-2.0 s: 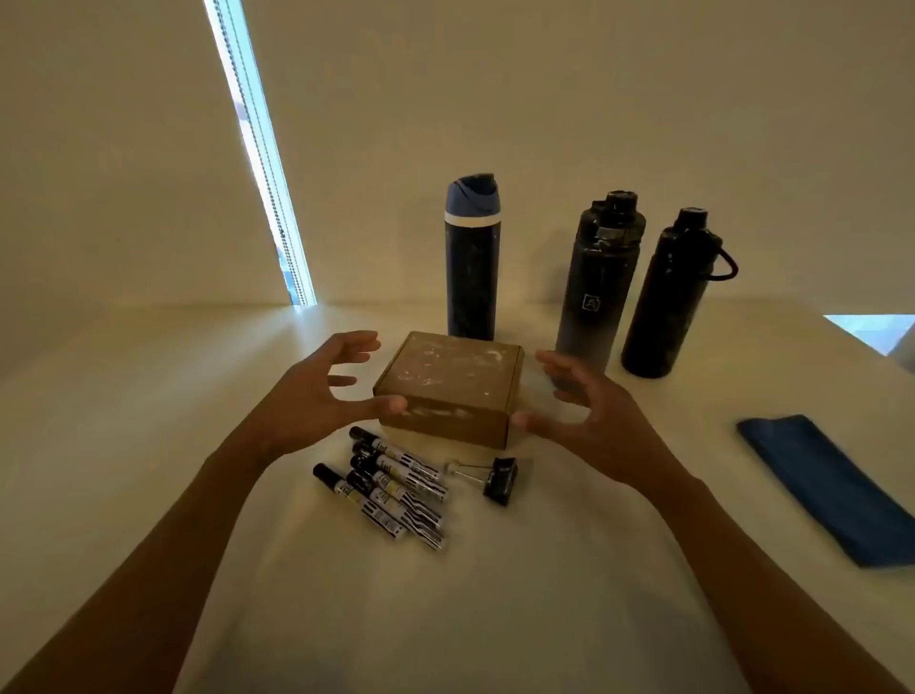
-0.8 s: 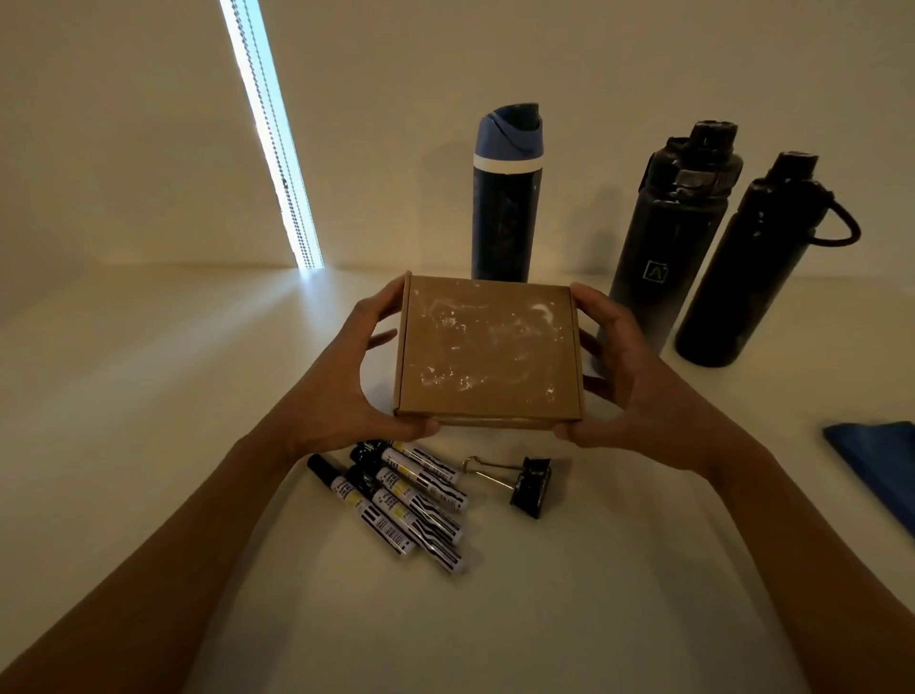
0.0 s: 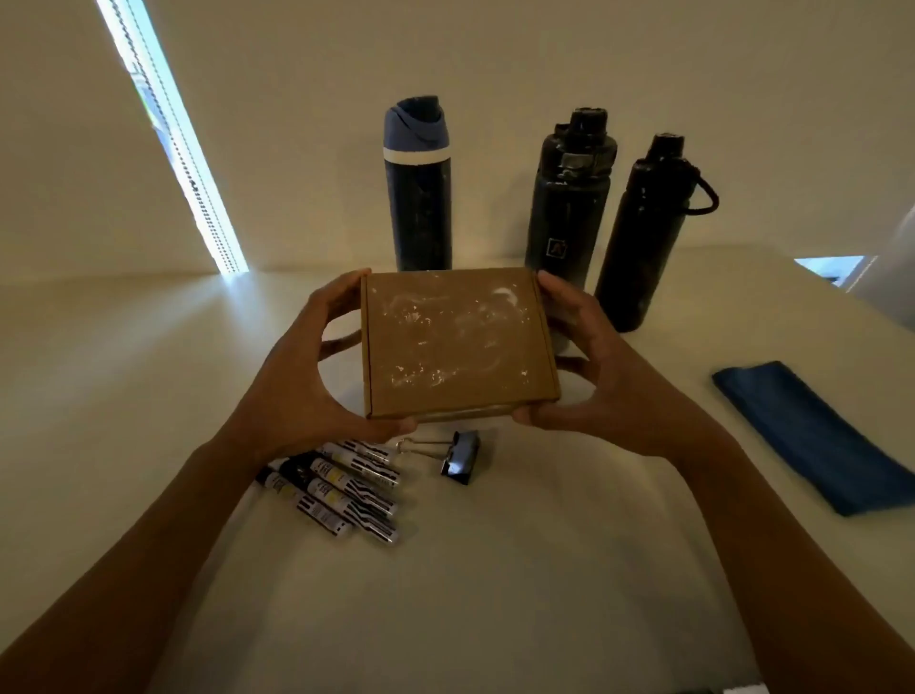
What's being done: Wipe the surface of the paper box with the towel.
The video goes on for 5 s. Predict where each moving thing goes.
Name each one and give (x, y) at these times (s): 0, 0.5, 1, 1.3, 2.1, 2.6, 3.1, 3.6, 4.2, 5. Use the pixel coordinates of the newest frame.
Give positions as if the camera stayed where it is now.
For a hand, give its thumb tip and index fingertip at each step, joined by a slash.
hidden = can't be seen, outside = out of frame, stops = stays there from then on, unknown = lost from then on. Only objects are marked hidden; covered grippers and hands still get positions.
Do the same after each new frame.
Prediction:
brown cardboard box: (457, 343) (595, 356) (588, 364) (529, 341) (364, 323) (366, 315) (365, 316) (360, 309) (358, 307) (368, 309)
blue towel: (809, 434) (809, 434) (790, 404) (708, 405) (527, 417) (549, 437) (542, 434) (561, 362) (524, 386) (531, 368)
left hand: (404, 425)/(369, 278) (530, 450)/(512, 280) (528, 452)/(499, 288) (474, 435)/(441, 275) (343, 418)/(274, 277) (347, 409)/(272, 275) (348, 410)/(269, 276) (344, 403)/(263, 272) (347, 403)/(261, 270) (355, 403)/(271, 269)
right hand: (522, 420)/(546, 275) (737, 427)/(756, 372) (794, 423)/(749, 393) (712, 397)/(682, 376) (519, 420)/(508, 396) (519, 367)/(525, 365) (515, 364)/(501, 348) (569, 265)/(574, 252) (536, 414)/(534, 404) (537, 304)/(533, 304)

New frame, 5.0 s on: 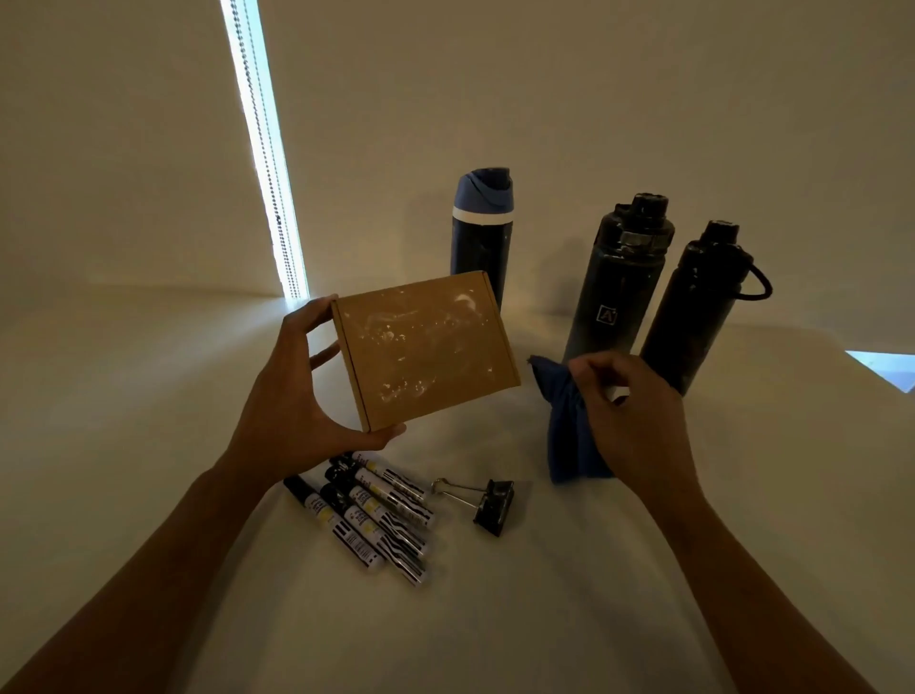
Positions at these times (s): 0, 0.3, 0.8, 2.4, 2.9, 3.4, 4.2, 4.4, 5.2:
brown cardboard box: (425, 349) (425, 347) (430, 347) (420, 322) (422, 324) (453, 319) (438, 315) (433, 314) (432, 310)
blue towel: (572, 425) (575, 427) (569, 443) (507, 412) (515, 411) (522, 410) (486, 419) (496, 411) (520, 417)
left hand: (400, 436)/(344, 304) (399, 436)/(343, 303) (403, 433)/(344, 301) (399, 410)/(329, 281) (398, 410)/(330, 283) (422, 421)/(364, 277) (365, 340)/(355, 306) (360, 335)/(349, 302) (358, 332)/(350, 309)
right hand: (582, 364)/(578, 363) (594, 357)/(587, 358) (555, 417)/(591, 450) (523, 388)/(525, 351) unknown

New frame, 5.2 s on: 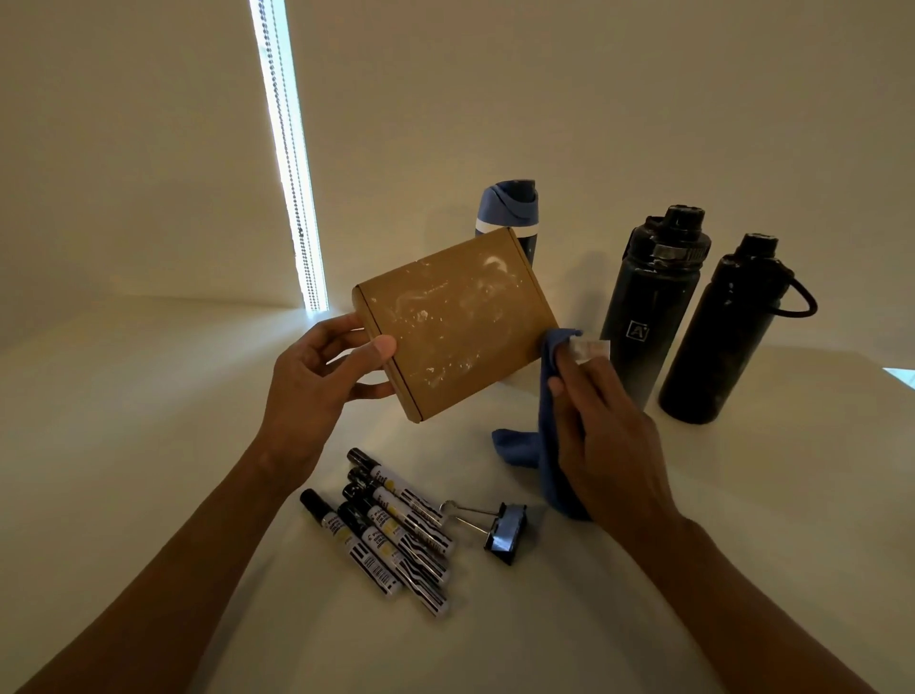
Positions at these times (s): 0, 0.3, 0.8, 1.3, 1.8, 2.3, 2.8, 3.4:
blue towel: (548, 436) (587, 457) (513, 436) (497, 439) (586, 464) (543, 440) (593, 466) (517, 440)
right hand: (562, 395)/(552, 353) (470, 472)/(468, 440) (524, 414)/(510, 366) (509, 428)/(487, 377) (456, 480)/(457, 439) (561, 390)/(550, 342) (461, 474)/(458, 407) (533, 403)/(517, 347)

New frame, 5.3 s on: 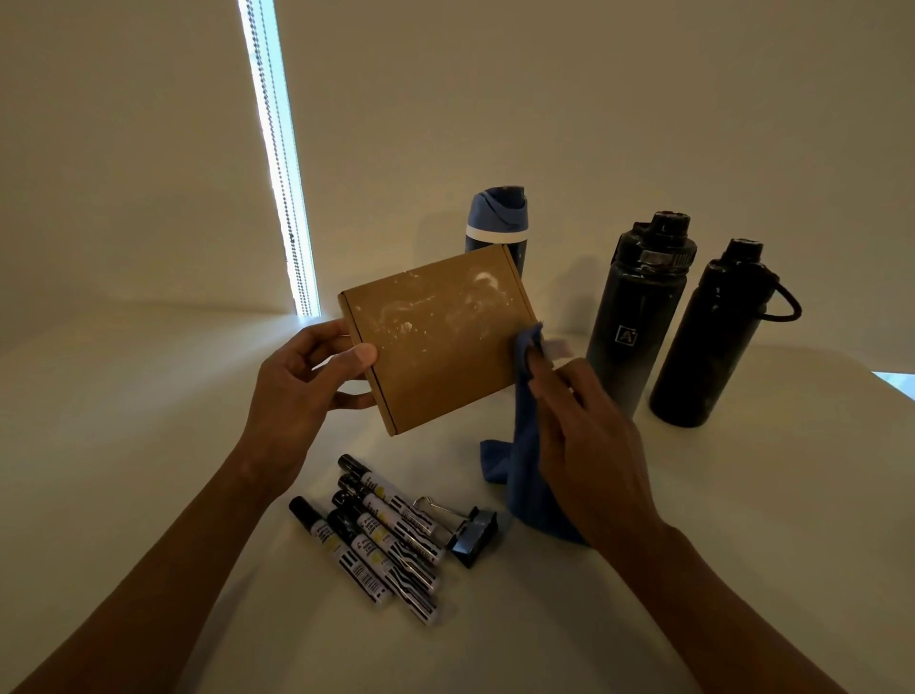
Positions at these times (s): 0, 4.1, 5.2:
blue towel: (525, 451) (594, 479) (532, 483)
left hand: (360, 352)/(357, 325) (417, 437)/(367, 295) (401, 430)/(336, 292)
right hand: (533, 434)/(541, 380) (463, 474)/(460, 426) (527, 502)/(565, 520)

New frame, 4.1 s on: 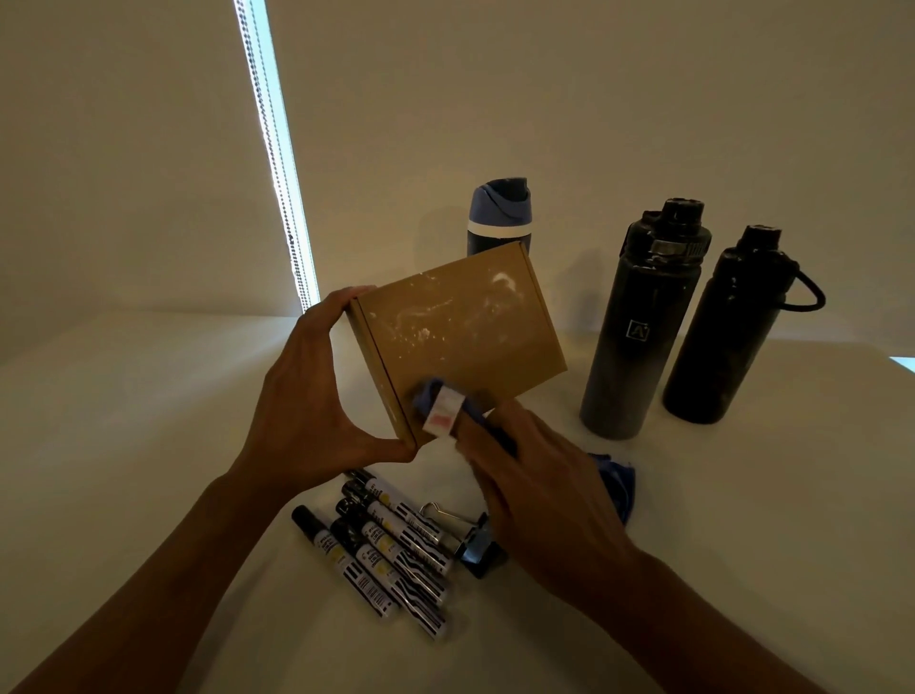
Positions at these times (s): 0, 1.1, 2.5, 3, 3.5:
brown cardboard box: (457, 342) (428, 332) (436, 332) (449, 341) (450, 342)
blue towel: (608, 484) (542, 488) (553, 539) (582, 515) (610, 492)
left hand: (421, 442)/(365, 296) (404, 435)/(333, 294) (407, 438)/(342, 288) (411, 450)/(355, 295) (417, 450)/(356, 293)
right hand: (469, 480)/(465, 430) (538, 508)/(577, 526) (512, 409)/(507, 375) unknown

